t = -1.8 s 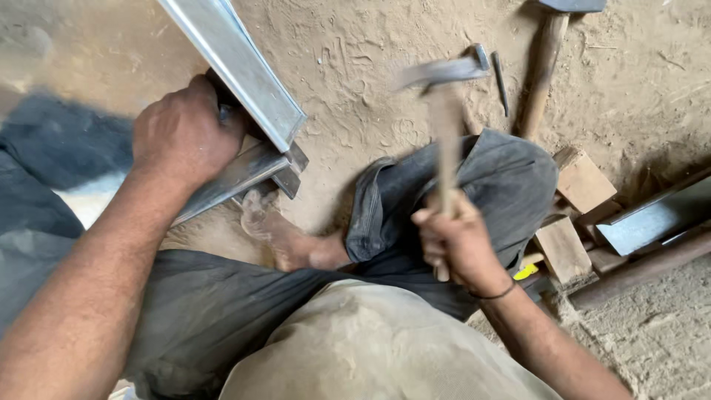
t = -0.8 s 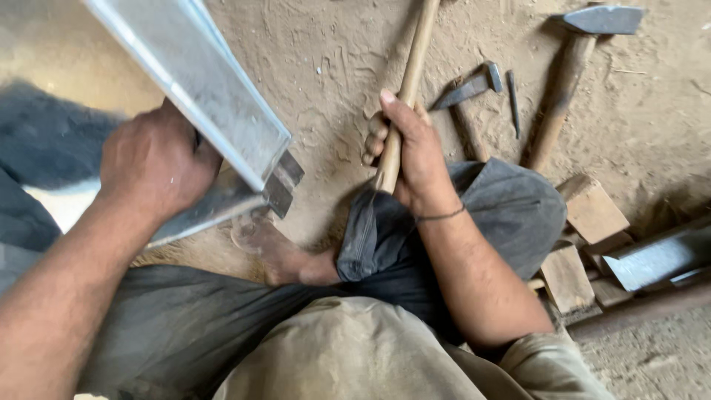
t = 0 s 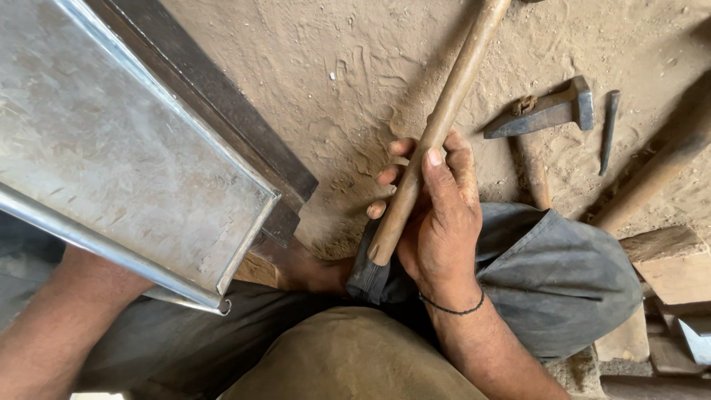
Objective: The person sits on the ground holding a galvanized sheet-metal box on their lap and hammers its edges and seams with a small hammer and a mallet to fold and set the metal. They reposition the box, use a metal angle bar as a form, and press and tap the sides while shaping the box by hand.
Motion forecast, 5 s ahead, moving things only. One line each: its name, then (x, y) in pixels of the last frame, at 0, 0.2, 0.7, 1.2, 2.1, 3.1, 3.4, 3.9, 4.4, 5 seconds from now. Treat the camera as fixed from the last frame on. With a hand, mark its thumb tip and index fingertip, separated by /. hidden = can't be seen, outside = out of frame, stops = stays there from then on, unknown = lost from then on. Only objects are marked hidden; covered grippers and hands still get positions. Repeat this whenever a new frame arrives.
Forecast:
galvanized sheet-metal box: (111, 144) (107, 142) (84, 114) outside (50, 145) (144, 160) (145, 173) (163, 159) (156, 151) (151, 178)
small hammer with long light wooden handle: (455, 94) (457, 89) (459, 76) (436, 76) (436, 76) (436, 76) (436, 76) (418, 69) (320, 30) hidden
small dark steel block: hidden hidden hidden (209, 62) (256, 178) outside outside outside outside outside
left hand: (214, 212)/(206, 162) (217, 206)/(202, 164) (214, 157)/(209, 131) (242, 99)/(203, 76) (273, 200)/(245, 175) outside/(83, 0) outside outside outside outside
right hand: (436, 155)/(432, 122) (436, 150)/(434, 120) (432, 106)/(426, 83) (308, 132)/(299, 71) (315, 221)/(313, 152) (324, 228)/(317, 169) (373, 156)/(391, 125) (386, 102)/(441, 86) (374, 99)/(378, 110) outside

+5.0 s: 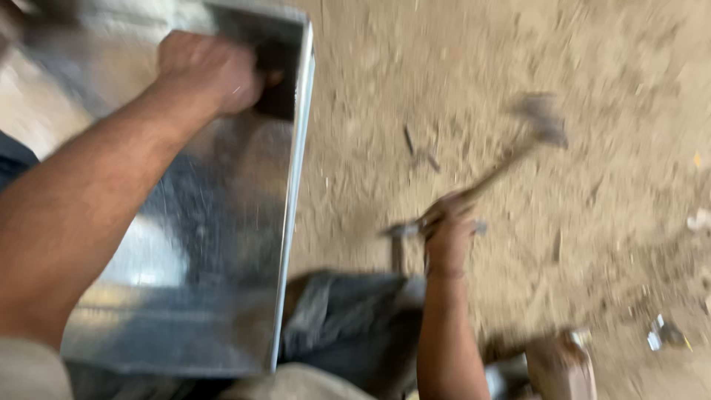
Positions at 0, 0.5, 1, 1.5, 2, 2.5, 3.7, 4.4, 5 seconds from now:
galvanized sheet-metal box: (161, 194) (173, 199) (177, 203) (169, 201) (175, 199) (181, 201) (165, 197) (182, 205) (183, 202)
small hammer with long light wooden handle: (500, 170) (535, 214) (456, 200) (336, 172) (377, 179) (515, 168) (488, 167) (358, 140) (341, 144)
small dark steel block: (272, 80) (281, 83) (283, 89) (281, 97) (245, 76) (273, 87) (274, 82) (273, 80) (282, 79)
left hand: (279, 82)/(241, 63) (271, 85)/(240, 81) (276, 95)/(240, 90) (257, 93)/(236, 86) (257, 74)/(232, 73) (259, 89)/(236, 86) (260, 77)/(232, 72) (270, 77)/(241, 80) (271, 79)/(253, 68)
right hand: (441, 185)/(442, 185) (496, 193)/(483, 197) (427, 193)/(424, 194) (366, 241)/(365, 230) (376, 223)/(371, 241) (450, 201)/(449, 202) (439, 195)/(430, 205) (345, 194)/(350, 201) (363, 196)/(366, 205)

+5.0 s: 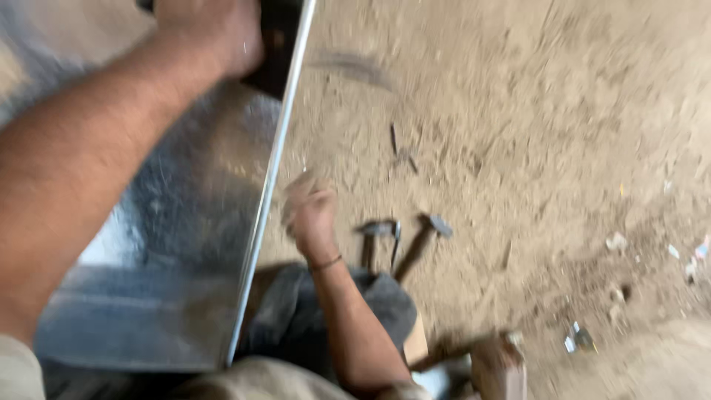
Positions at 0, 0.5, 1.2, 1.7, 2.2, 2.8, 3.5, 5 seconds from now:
galvanized sheet-metal box: (139, 172) (107, 176) (123, 156) (213, 132) (274, 125) (205, 117) (255, 130) (168, 214)
small hammer with long light wooden handle: (330, 133) (343, 145) (325, 155) (319, 155) (319, 155) (441, 102) (384, 141) (330, 217)
small dark steel block: (270, 50) (242, 37) (224, 45) outside outside outside (255, 15) (133, 142)
left hand: (259, 48)/(238, 31) (247, 24)/(219, 15) (220, 57)/(186, 36) (205, 9)/outside outside outside (269, 5)/outside (138, 165)/(76, 144)
right hand: (343, 189)/(345, 198) (323, 186)/(322, 188) (290, 199)/(301, 196) (296, 192)/(301, 198) (299, 187)/(297, 186) (418, 148)/(418, 140) (343, 193)/(340, 195) (430, 313)/(436, 311)

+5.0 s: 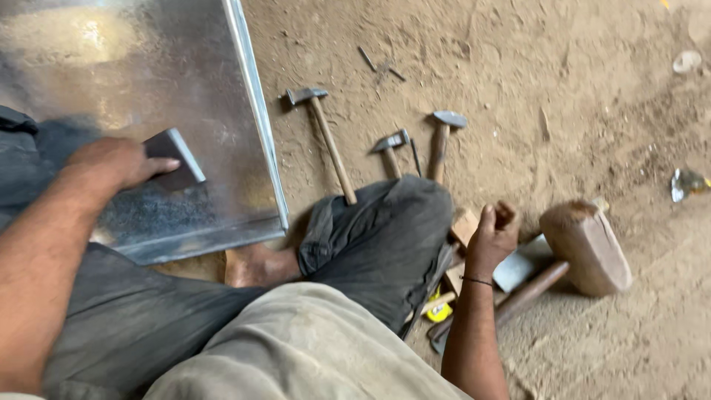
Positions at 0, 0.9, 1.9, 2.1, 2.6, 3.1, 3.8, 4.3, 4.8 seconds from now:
galvanized sheet-metal box: (139, 106) (139, 106) (139, 106) (139, 106) (139, 106) (139, 106) (113, 76) (96, 66) (117, 93)
small hammer with long light wooden handle: (329, 142) (329, 142) (329, 142) (329, 142) (329, 142) (329, 142) (434, 65) (481, 48) (499, 117)
small dark steel block: (172, 159) (133, 171) stops
long dark steel rail bar: hidden (480, 290) (121, 278) (130, 265) (153, 205) (212, 83) (213, 44) (212, 55) (218, 78)
left hand: (180, 171)/(138, 174) (252, 175)/(240, 167) (123, 230)/(134, 218) (118, 233)/(129, 219) (151, 219)/(152, 182) (193, 86)/(177, 62) (190, 22)/outside (188, 31)/outside (191, 49)/(168, 21)
right hand: (472, 205)/(479, 203) (477, 289)/(462, 263) (447, 272)/(452, 276) (439, 285)/(448, 291) (429, 264)/(432, 253) (388, 179)/(395, 167) (405, 121)/(404, 130) (452, 81)/(441, 92) (488, 108)/(478, 110)

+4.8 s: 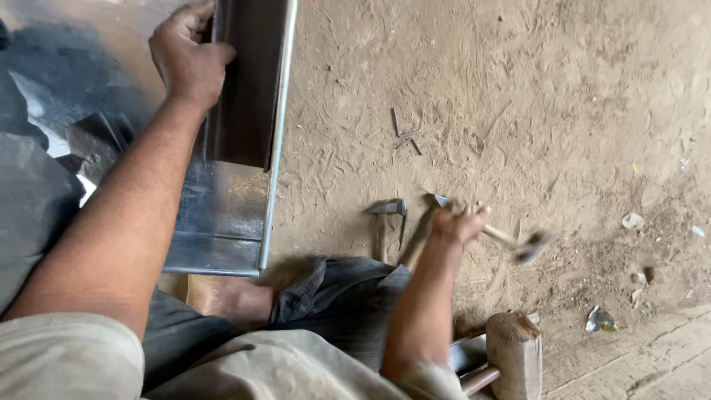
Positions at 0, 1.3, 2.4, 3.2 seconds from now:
galvanized sheet-metal box: (144, 106) (145, 129) (130, 110) (135, 95)
small hammer with long light wooden handle: (498, 236) (441, 234) (483, 259) (461, 259)
long dark steel rail bar: (244, 78) (239, 116) (235, 124) (229, 123)
left hand: (229, 39)/(215, 2) (219, 76)/(203, 68) (217, 95)/(201, 68) (213, 92)/(197, 70)
right hand: (484, 211)/(476, 210) (405, 218)/(399, 218) (431, 266)/(414, 257) (388, 275)/(388, 272)

